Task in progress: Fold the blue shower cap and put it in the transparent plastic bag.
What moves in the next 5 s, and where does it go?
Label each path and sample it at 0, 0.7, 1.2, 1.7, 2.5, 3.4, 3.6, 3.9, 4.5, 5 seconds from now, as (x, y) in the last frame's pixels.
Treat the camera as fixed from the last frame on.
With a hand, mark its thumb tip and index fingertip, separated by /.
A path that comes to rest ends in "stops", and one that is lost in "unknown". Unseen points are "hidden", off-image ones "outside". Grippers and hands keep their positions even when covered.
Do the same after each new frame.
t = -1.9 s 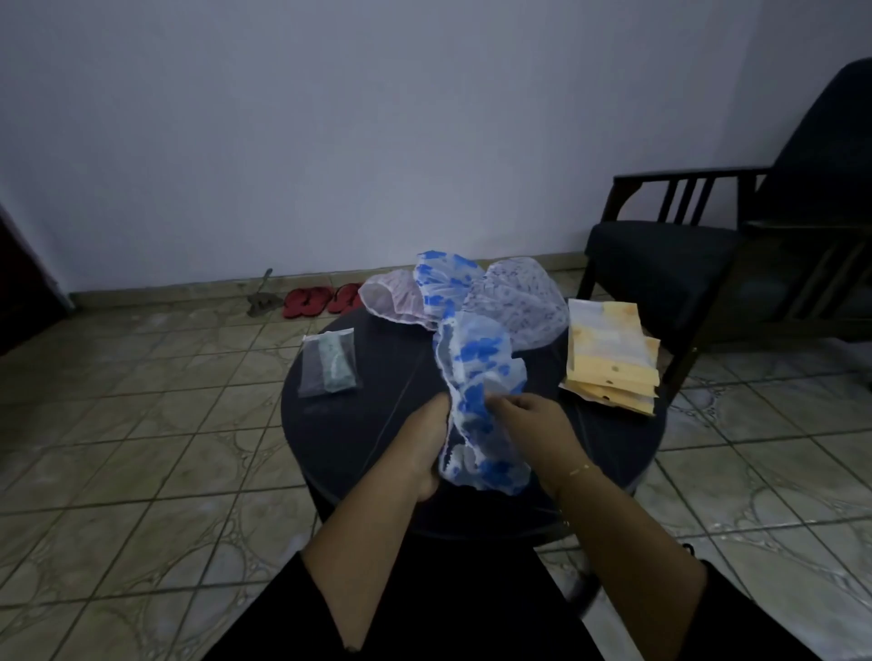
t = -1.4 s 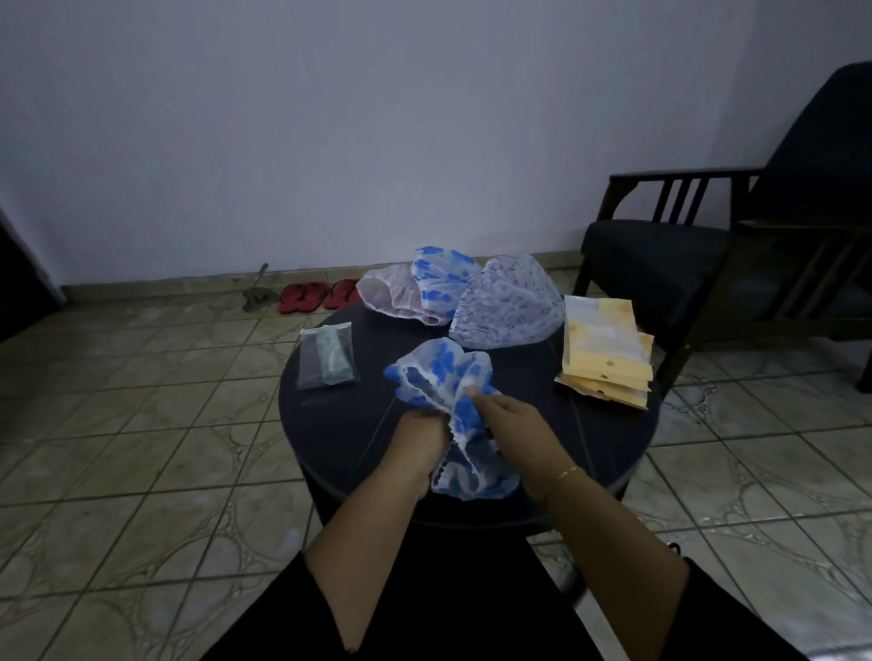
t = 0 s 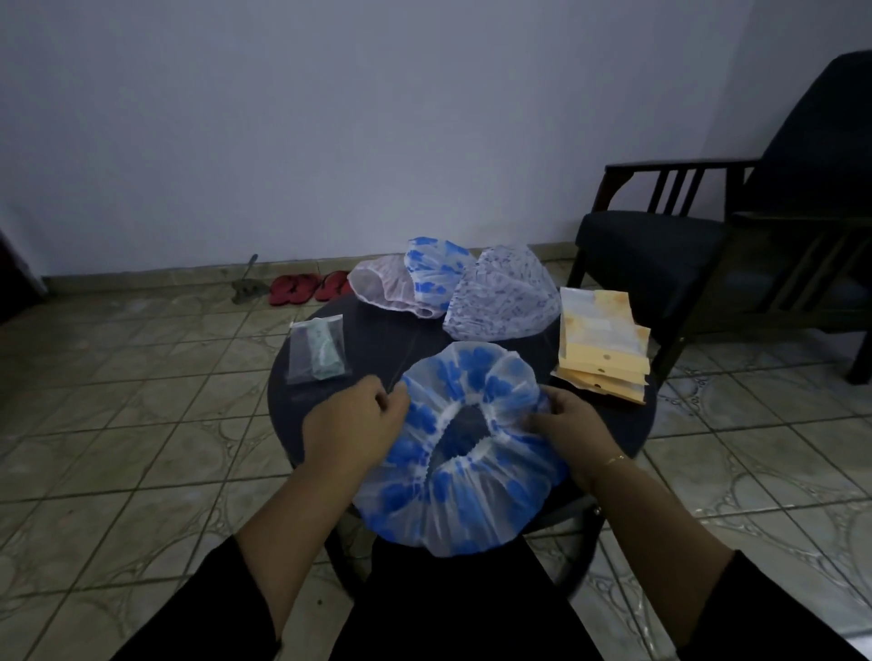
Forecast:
blue floral shower cap: (461, 450) (456, 482) (456, 470) (473, 481) (465, 485) (455, 492) (448, 512) (446, 517) (452, 499) (448, 517)
left hand: (400, 378)/(380, 409) (447, 370)/(419, 390) (371, 384)/(366, 406) (399, 395)/(405, 395) (389, 372)/(382, 402) (414, 407)/(402, 413) (426, 394)/(406, 385) (458, 379)/(445, 381) (417, 366)/(408, 392) (469, 433)/(469, 399)
right hand: (516, 419)/(522, 390) (516, 393)/(531, 415) (523, 375)/(538, 417) (522, 426)/(523, 393) (541, 402)/(544, 421) (531, 419)/(555, 411) (516, 430)/(534, 424) (509, 416)/(515, 407) (539, 409)/(547, 398) (484, 438)/(486, 418)

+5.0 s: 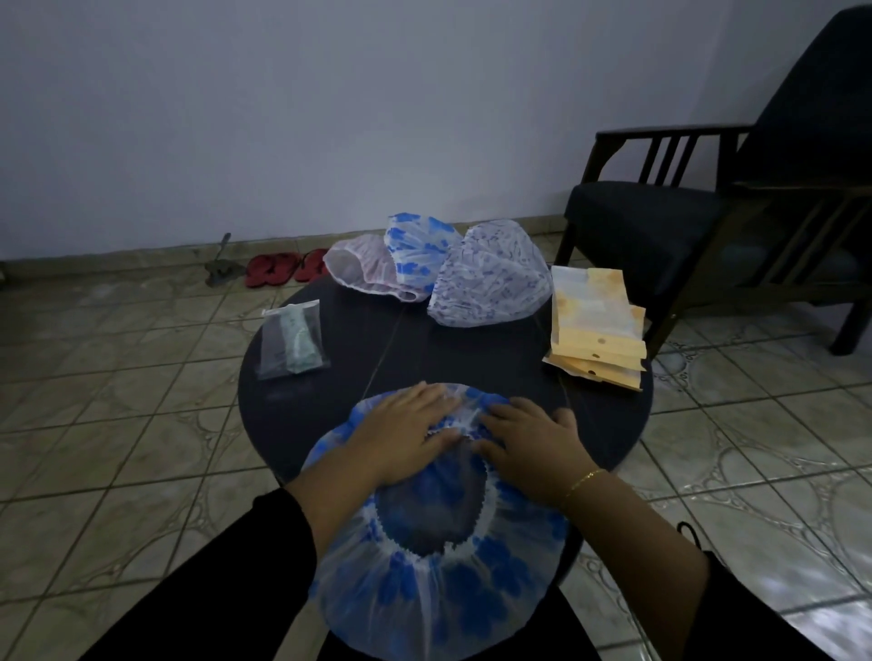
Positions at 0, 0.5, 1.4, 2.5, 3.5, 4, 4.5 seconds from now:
blue floral shower cap: (436, 518) (435, 492) (450, 501) (453, 455) (448, 437) (440, 447) (452, 464)
left hand: (457, 427)/(457, 390) (412, 397)/(372, 396) (384, 365)/(376, 386) (433, 425)/(409, 390) (395, 436)/(391, 382) (426, 461)/(378, 407) (376, 443)/(380, 417)
right hand: (473, 434)/(475, 411) (507, 390)/(542, 438) (524, 389)/(535, 415) (493, 396)/(517, 394) (496, 441)/(514, 439) (467, 419)/(470, 375) (507, 418)/(504, 412)

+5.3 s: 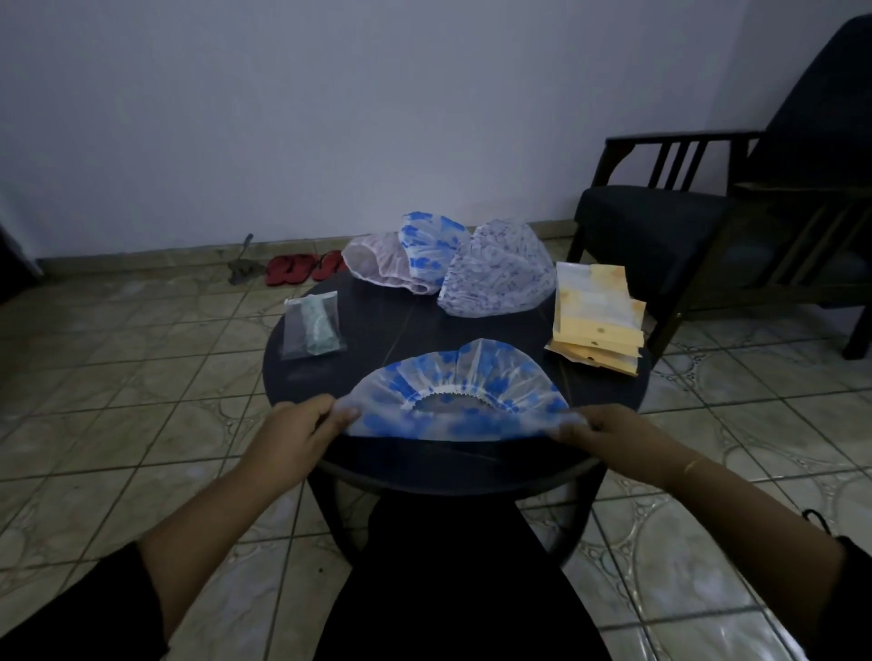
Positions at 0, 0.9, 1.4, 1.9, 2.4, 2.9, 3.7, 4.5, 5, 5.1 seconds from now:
blue floral shower cap: (458, 399) (457, 404) (462, 418) (461, 420) (458, 416) (464, 418) (429, 402) (428, 396) stops
left hand: (356, 406)/(334, 431) (417, 378)/(415, 369) (475, 453)/(462, 381) (412, 462)/(399, 382) (468, 455)/(460, 378) (466, 457)/(457, 382) (411, 373)/(420, 380) (445, 456)/(434, 453) (433, 435)/(425, 428) (433, 437)/(424, 429)
right hand: (545, 426)/(536, 423) (511, 374)/(510, 347) (471, 407)/(472, 374) (523, 412)/(526, 378) (455, 400)/(458, 370) (500, 418)/(509, 379) (481, 480)/(446, 424) (473, 450)/(471, 445) (467, 432)/(482, 413) (467, 436)/(477, 416)

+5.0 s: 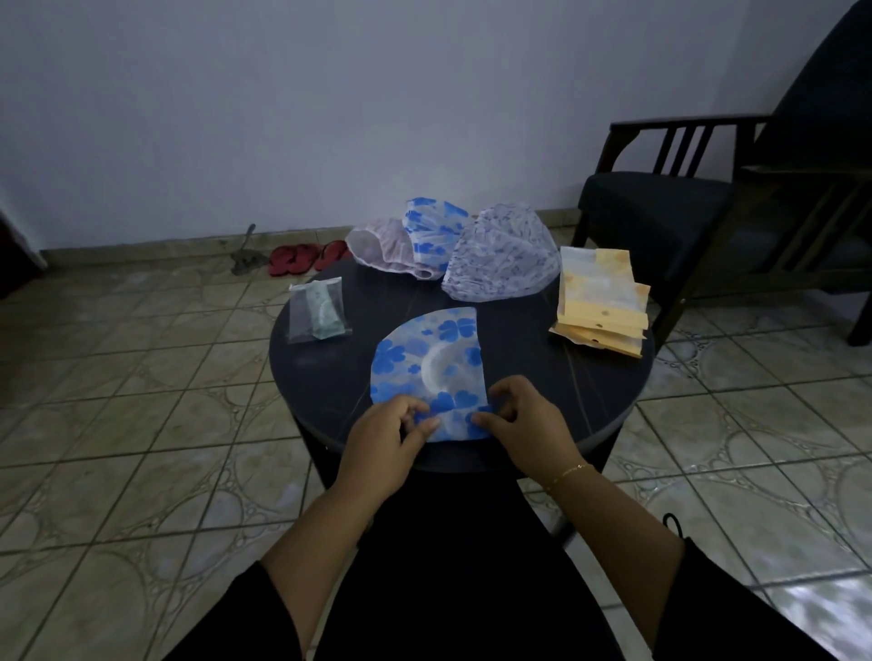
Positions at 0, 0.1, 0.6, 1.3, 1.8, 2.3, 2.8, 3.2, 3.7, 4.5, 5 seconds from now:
left hand: (439, 415)/(430, 408) (438, 416)/(430, 409) (442, 417)/(461, 404) (458, 428)/(453, 414) (431, 387)/(396, 422) (428, 392)/(401, 395) (409, 404)/(426, 401) (420, 406)/(418, 391) (414, 387)/(400, 380) (424, 415)/(422, 392) (415, 390)/(387, 369)
right hand: (472, 411)/(487, 393) (472, 415)/(482, 396) (471, 418)/(475, 408) (470, 419)/(475, 404) (471, 390)/(484, 403) (469, 390)/(492, 392) (469, 391)/(470, 389) (468, 401)/(471, 390) (474, 386)/(484, 401) (465, 406)/(468, 386) (477, 387)/(482, 399)

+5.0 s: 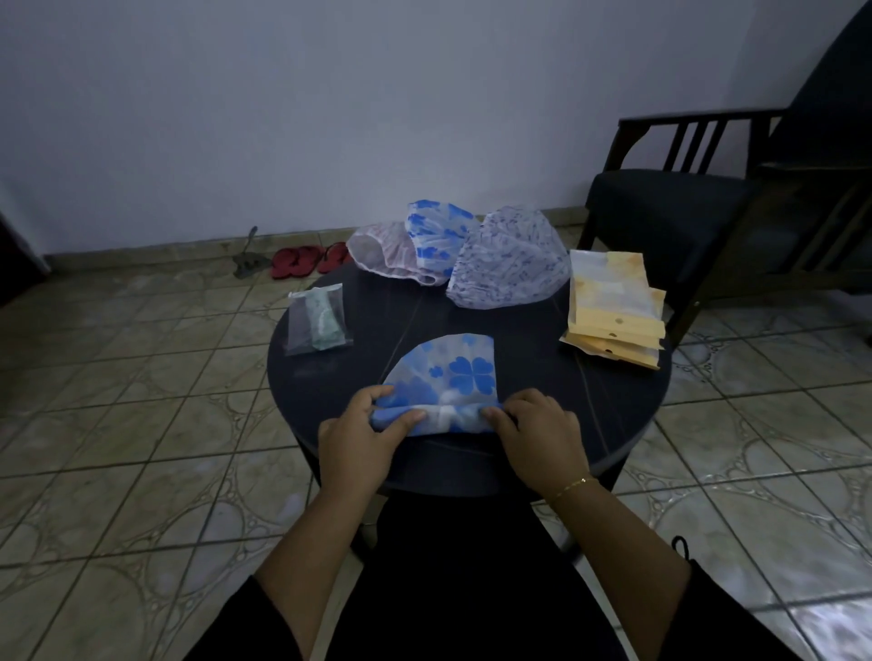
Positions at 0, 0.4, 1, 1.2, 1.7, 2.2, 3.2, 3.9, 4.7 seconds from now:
blue floral shower cap: (443, 390) (443, 390) (452, 383) (457, 385) (457, 390) (454, 385) (464, 400) (462, 402) hidden
left hand: (419, 407)/(389, 383) (422, 406)/(374, 360) (448, 407)/(448, 389) (445, 397)/(439, 391) (432, 409)/(434, 405) (458, 412)/(451, 388) (452, 397)/(445, 397) (439, 378)/(435, 382) (431, 378)/(420, 352)
right hand: (484, 403)/(490, 415) (486, 400)/(503, 409) (479, 420)/(483, 401) (482, 407)/(493, 423) (477, 391)/(502, 394) (471, 412)/(479, 382) (488, 390)/(479, 393) (478, 379)/(496, 387) (445, 368)/(463, 343)

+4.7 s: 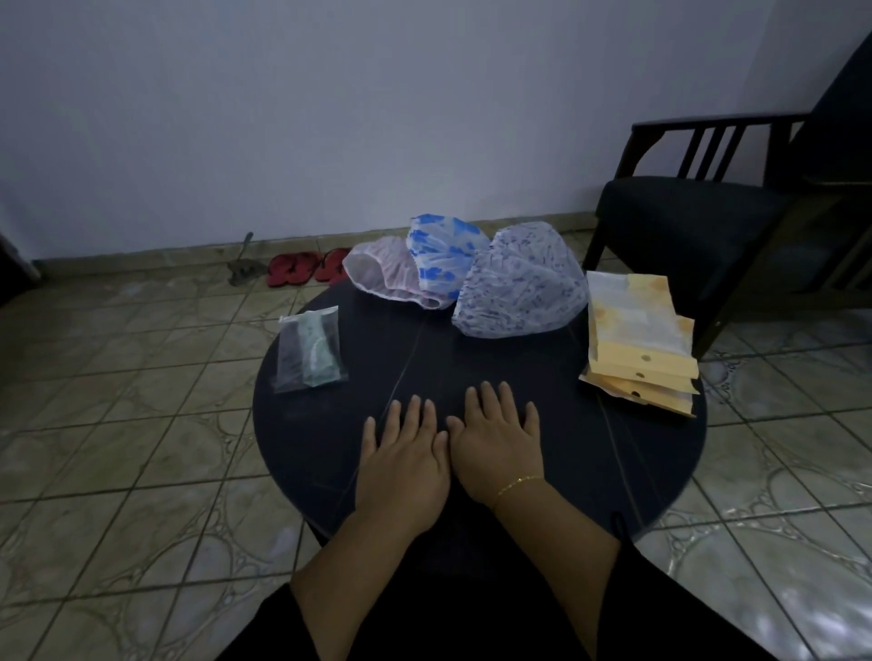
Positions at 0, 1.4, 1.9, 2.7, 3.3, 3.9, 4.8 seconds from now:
blue floral shower cap: hidden (460, 461) (581, 384) (675, 346) (661, 349) (613, 368) (569, 384)
transparent plastic bag with white strip: hidden hidden hidden hidden (611, 400) (511, 406) (475, 439)
left hand: (436, 426)/(424, 392) (458, 450)/(441, 472) (607, 413)/(590, 414) (596, 389)/(565, 351) (590, 395)/(566, 385) (436, 409)/(423, 397) (448, 397)/(452, 394)
right hand: (452, 413)/(471, 381) (487, 460)/(485, 461) (586, 423)/(585, 416) (668, 387)/(672, 382) (663, 391)/(669, 386) (621, 406)/(621, 407) (576, 420)/(577, 406)

